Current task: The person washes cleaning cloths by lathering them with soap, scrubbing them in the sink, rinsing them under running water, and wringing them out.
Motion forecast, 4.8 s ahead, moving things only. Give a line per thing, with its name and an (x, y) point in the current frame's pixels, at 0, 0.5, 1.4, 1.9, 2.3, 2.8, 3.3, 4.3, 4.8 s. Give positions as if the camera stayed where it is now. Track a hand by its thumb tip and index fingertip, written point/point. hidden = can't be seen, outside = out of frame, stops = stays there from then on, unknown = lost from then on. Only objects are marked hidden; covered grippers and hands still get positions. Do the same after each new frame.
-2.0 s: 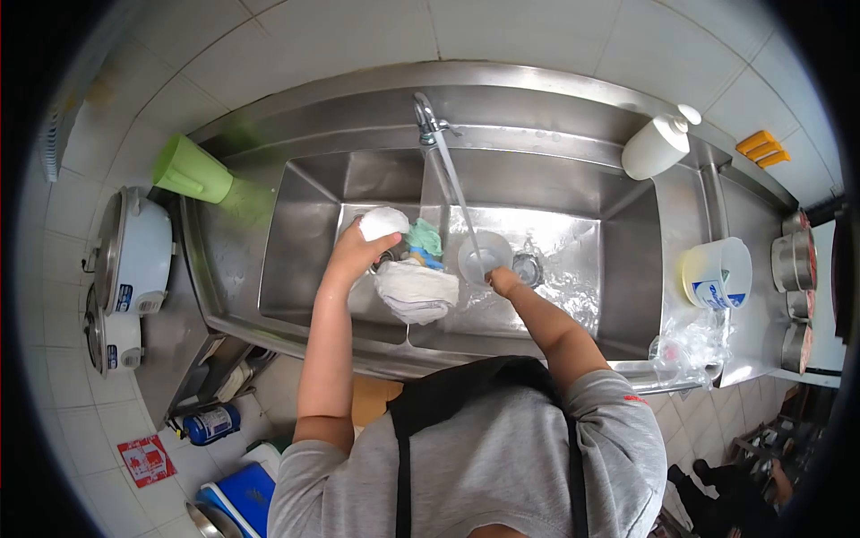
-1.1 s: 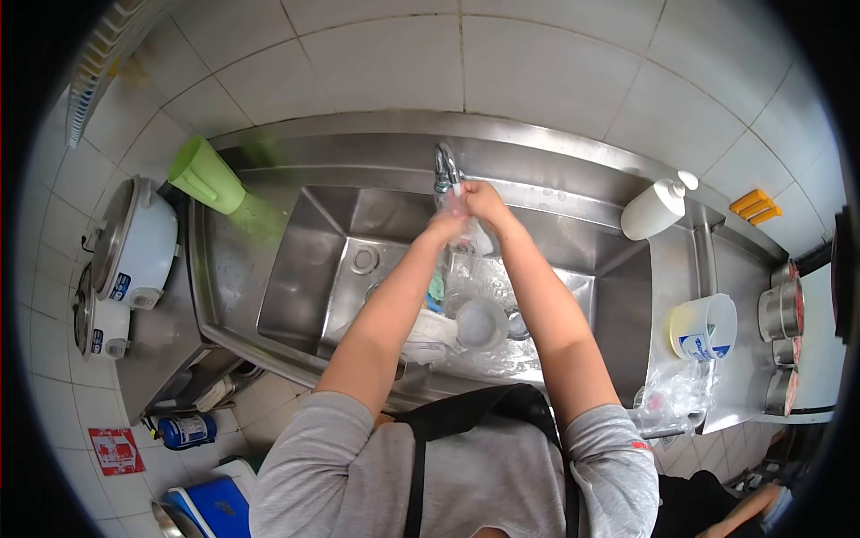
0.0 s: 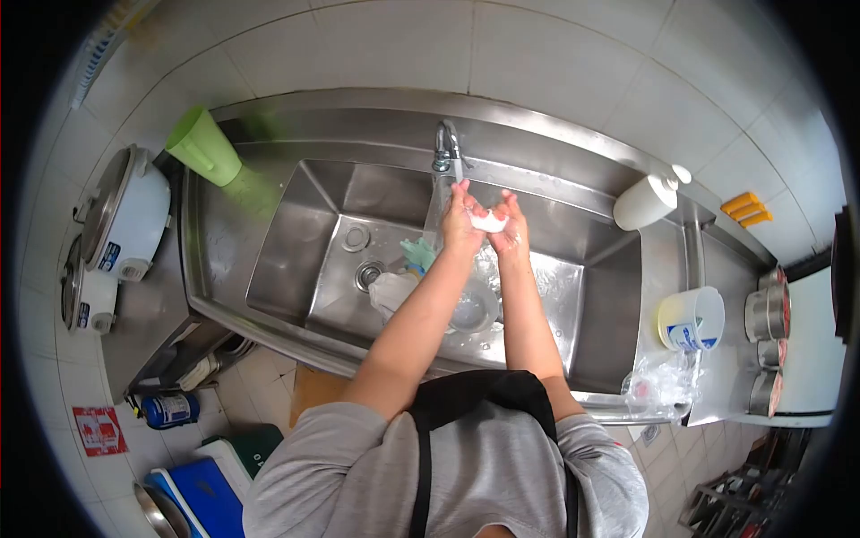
white cloth: (488, 222) (491, 268) (487, 272) (484, 273) (294, 305) (154, 402) (127, 402) (113, 341) (127, 326)
left hand: (453, 185)/(468, 189) (533, 317)/(505, 317) (506, 316)/(507, 306) (504, 295)/(509, 285) (292, 290)/(272, 282) (144, 400)/(152, 395) (132, 390)/(129, 383) (121, 350)/(124, 347) (141, 326)/(131, 326)
right hand: (515, 196)/(505, 194) (459, 251)/(463, 265) (448, 283)/(451, 284) (486, 243)/(475, 248) (324, 298)/(323, 271) (171, 372)/(168, 361) (121, 391)/(114, 386) (110, 299)/(112, 294) (134, 318)/(130, 301)

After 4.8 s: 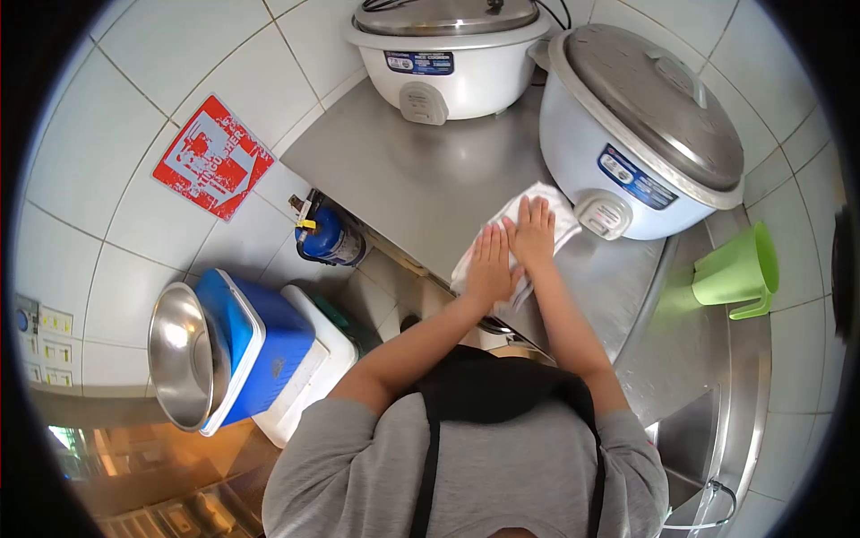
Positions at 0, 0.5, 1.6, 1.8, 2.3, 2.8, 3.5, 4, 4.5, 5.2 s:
white cloth: (515, 245) (345, 142) (346, 141) (346, 141) (346, 141) hidden hidden hidden hidden hidden
thin off-white cloth: (636, 537) (636, 537) (636, 537) (636, 537) (636, 537) (636, 537) outside (585, 507) (608, 532) outside
left hand: (521, 267)/(504, 232) (358, 162)/(336, 143) (393, 140)/(391, 128) (616, 343)/(626, 335) outside outside outside outside outside outside
right hand: (508, 219)/(529, 196) (343, 138)/(355, 117) (549, 358)/(557, 347) (590, 517)/(594, 506) outside outside outside (575, 524)/(570, 520) outside/(590, 536) outside

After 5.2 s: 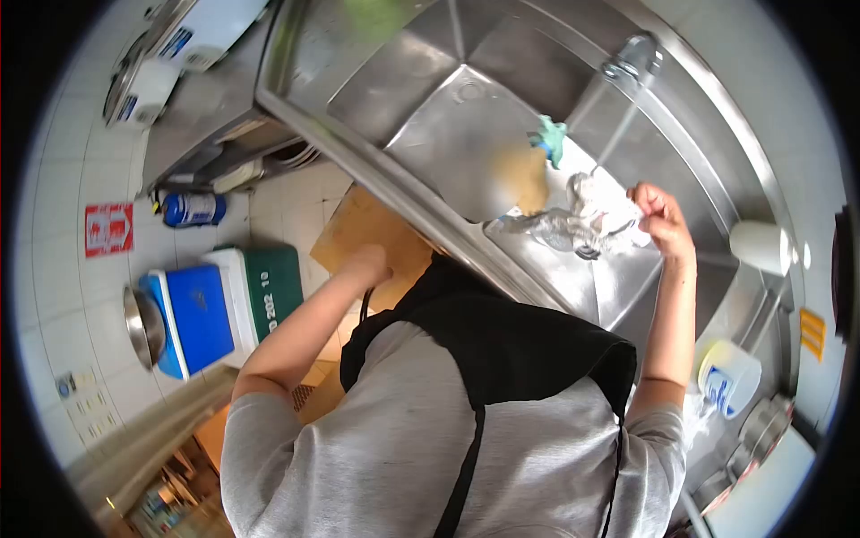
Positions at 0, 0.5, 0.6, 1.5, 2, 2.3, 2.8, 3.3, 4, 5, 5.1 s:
thin off-white cloth: (591, 219) (564, 228) (561, 228) (558, 233) (560, 229) stops
left hand: (393, 276)/(382, 273) (378, 250)/(397, 237) (368, 224)/(395, 221) (403, 313)/(388, 319) (371, 287)/(363, 312) (350, 301)/(348, 336) (356, 352)/(362, 352) (359, 351)/(371, 345) (354, 335)/(363, 345) (354, 276)/(348, 280) (358, 206)/(345, 207)
right hand: (645, 228)/(654, 213) (577, 233)/(580, 232) (573, 245)/(574, 235) (562, 218)/(559, 210) (408, 292)/(401, 291) (401, 307)/(386, 319) (385, 313)/(358, 312) (389, 297)/(364, 296) (359, 291)/(366, 301) (585, 227)/(578, 219) (575, 248)/(571, 238)

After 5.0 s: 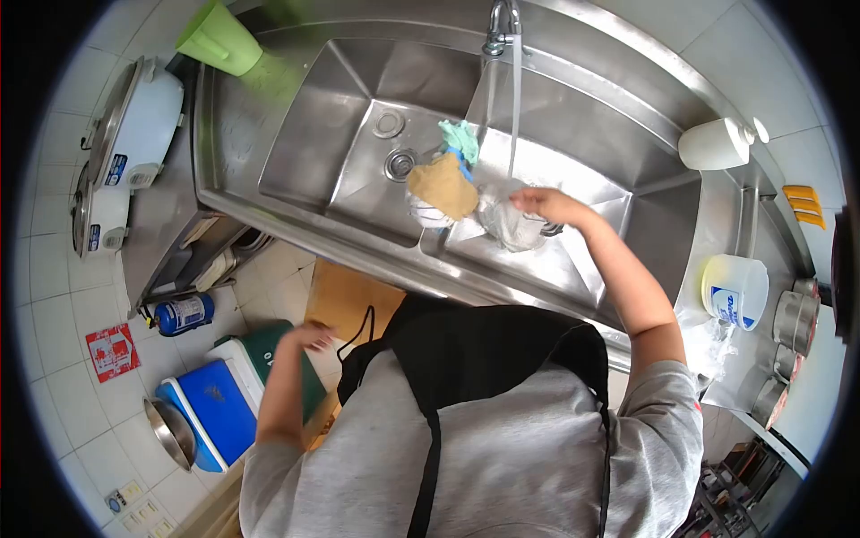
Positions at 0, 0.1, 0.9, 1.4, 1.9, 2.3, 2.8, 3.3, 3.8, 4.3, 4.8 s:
thin off-white cloth: (512, 222) (511, 213) (507, 218) (547, 183) (513, 200) (511, 203) (507, 208) (522, 190) (502, 212) (518, 200) (570, 167)
left hand: (332, 331)/(329, 336) (310, 268)/(301, 272) (512, 215)/(508, 202) (556, 166)/(560, 183) (519, 169)/(527, 179) (512, 189)/(501, 187) (509, 202)/(508, 178) (508, 192)/(500, 175) (510, 207)/(508, 205) (529, 196)/(524, 186) (562, 156)/(548, 156)
right hand: (515, 209)/(509, 204) (523, 231)/(518, 223) (507, 192)/(512, 191) (582, 151)/(579, 143) (528, 164)/(537, 177) (504, 210)/(507, 206) (521, 201)/(517, 196) (555, 178)/(558, 173) (504, 227)/(505, 224) (528, 193)/(524, 179) (609, 159)/(613, 145)

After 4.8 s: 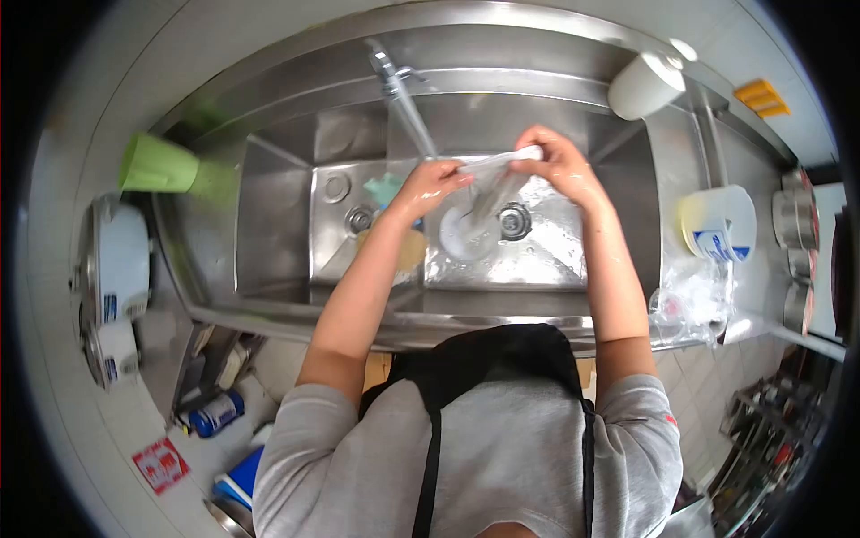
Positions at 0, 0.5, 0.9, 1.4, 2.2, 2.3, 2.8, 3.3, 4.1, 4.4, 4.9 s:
thin off-white cloth: (500, 178) (474, 182) (475, 197) (469, 226) (521, 122) (556, 74) (547, 113) (479, 219) (547, 41) (570, 48) (468, 229)
left hand: (477, 180)/(465, 184) (426, 158)/(434, 163) (428, 171)/(427, 180) (414, 215)/(413, 206) (499, 187)/(498, 182) (501, 188)/(498, 181) (472, 217)/(459, 204) (430, 207)/(428, 196) (487, 194)/(482, 185) (469, 214)/(461, 198) (417, 209)/(416, 170)
right hand: (519, 168)/(519, 150) (527, 164)/(530, 163) (525, 165)/(523, 145) (454, 243)/(457, 236) (456, 62)/(481, 61) unknown

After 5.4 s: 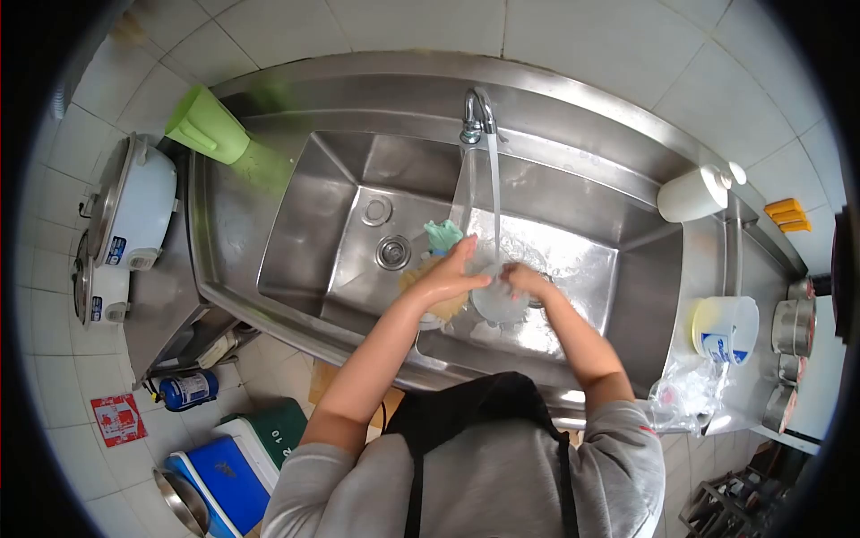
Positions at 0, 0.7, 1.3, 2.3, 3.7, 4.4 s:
thin off-white cloth: (500, 292) (535, 200) (462, 151) (505, 192) (494, 225) (486, 188)
left hand: (489, 280)/(474, 236) (495, 180)/(498, 161) (432, 149)/(431, 130) (500, 157)/(503, 170) (505, 167)/(500, 155) (483, 157)/(501, 165)
right hand: (502, 276)/(500, 275) (588, 164)/(587, 169) (493, 182)/(493, 163) (509, 161)/(504, 164) (501, 147)/(501, 146) (462, 165)/(480, 175)

